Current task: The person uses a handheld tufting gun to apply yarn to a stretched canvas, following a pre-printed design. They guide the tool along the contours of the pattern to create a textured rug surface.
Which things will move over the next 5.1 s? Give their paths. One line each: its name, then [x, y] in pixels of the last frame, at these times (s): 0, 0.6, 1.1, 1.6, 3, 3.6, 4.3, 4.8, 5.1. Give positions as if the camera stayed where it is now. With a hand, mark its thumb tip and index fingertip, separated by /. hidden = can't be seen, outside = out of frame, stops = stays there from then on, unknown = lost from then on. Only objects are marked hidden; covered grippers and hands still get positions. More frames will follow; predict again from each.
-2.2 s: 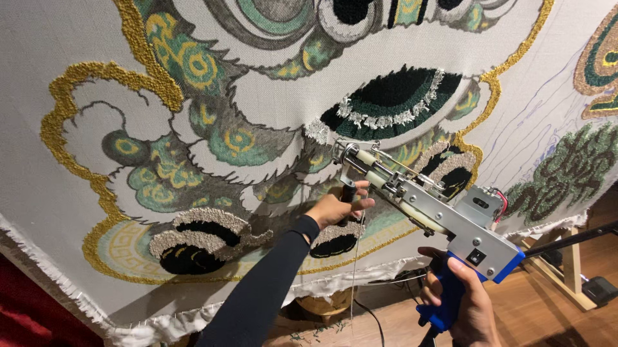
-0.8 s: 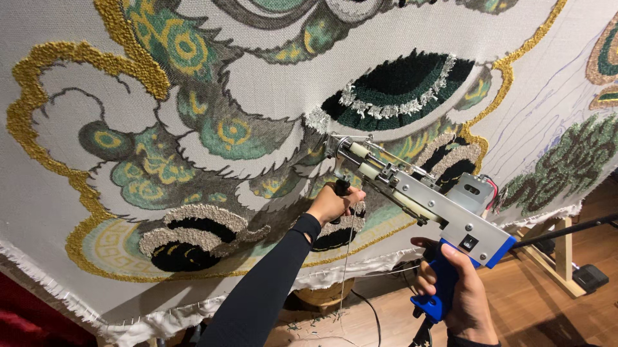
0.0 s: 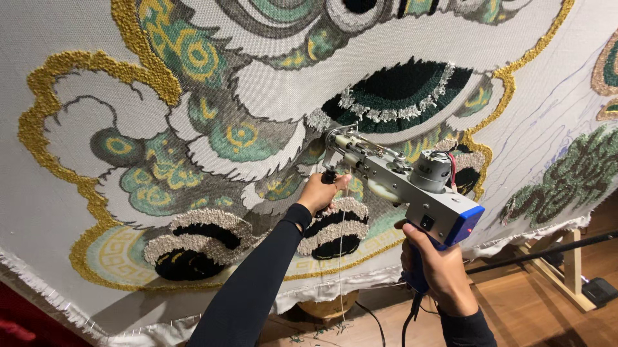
silver and blue tufting gun: [409, 191] [411, 185] [414, 184] [417, 184] [477, 201] [449, 202] [431, 194] [435, 200] [458, 208]
left hand: [350, 177]/[346, 181] [349, 167]/[345, 170] [349, 166]/[344, 168] [351, 163]/[347, 166] [391, 193]/[386, 196] [376, 206]/[376, 207] [367, 195]/[366, 191] [368, 196]/[367, 189] [377, 204]/[376, 199]
right hand: [407, 228]/[405, 231] [411, 222]/[405, 228] [413, 221]/[404, 227] [415, 220]/[406, 228] [503, 252]/[463, 237] [475, 250]/[442, 242] [447, 238]/[434, 245] [452, 246]/[448, 251] [481, 256]/[448, 245]

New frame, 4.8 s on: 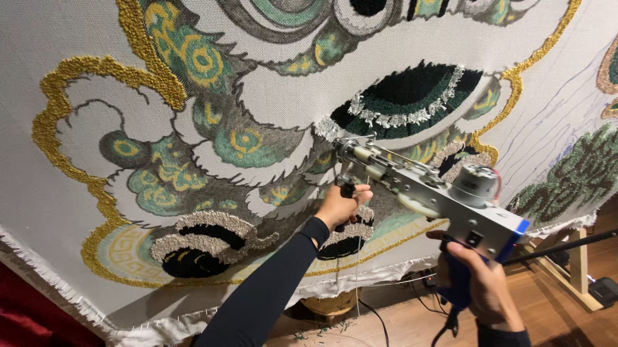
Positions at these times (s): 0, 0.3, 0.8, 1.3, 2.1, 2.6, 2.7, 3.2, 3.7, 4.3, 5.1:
silver and blue tufting gun: [437, 200] [460, 208] [453, 206] [433, 196] [407, 188] [413, 184] [413, 184] [416, 183] [427, 184] [476, 204] [467, 210]
left hand: [370, 195]/[370, 188] [379, 203]/[378, 198] [376, 200]/[373, 197] [365, 187]/[360, 193] [346, 169]/[343, 178] [348, 166]/[338, 180] [349, 166]/[338, 181] [350, 162]/[344, 176] [363, 168]/[362, 165] [401, 189]/[388, 190] [392, 195]/[395, 197]
right hand: [454, 245]/[450, 251] [483, 256]/[451, 244] [476, 251]/[444, 240] [450, 242]/[444, 258] [407, 230]/[403, 233] [411, 229]/[406, 231] [410, 228]/[406, 232] [413, 225]/[409, 231] [432, 229]/[417, 225] [499, 257]/[461, 241] [494, 264]/[455, 249]

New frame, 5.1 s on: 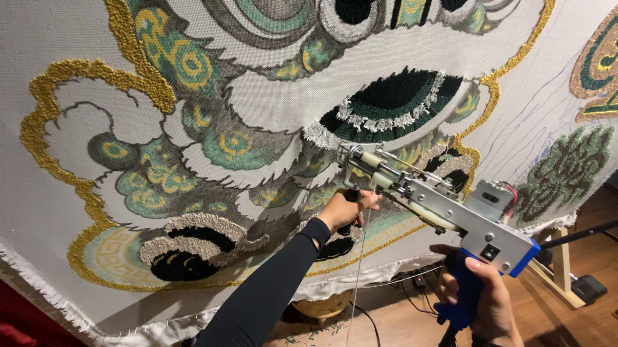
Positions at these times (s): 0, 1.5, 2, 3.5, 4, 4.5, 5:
silver and blue tufting gun: [447, 210] [407, 194] [399, 190] [403, 183] [417, 190] [462, 203] [463, 208]
left hand: [375, 196]/[380, 198] [352, 185]/[352, 184] [345, 178]/[345, 180] [343, 167]/[347, 166] [357, 178]/[353, 166] [378, 192]/[380, 195] [379, 196]/[377, 199]
right hand: [471, 262]/[436, 248] [414, 235]/[402, 236] [399, 230]/[388, 236] [406, 224]/[392, 230] [429, 234]/[406, 232] [493, 256]/[449, 244] [491, 263]/[446, 247]

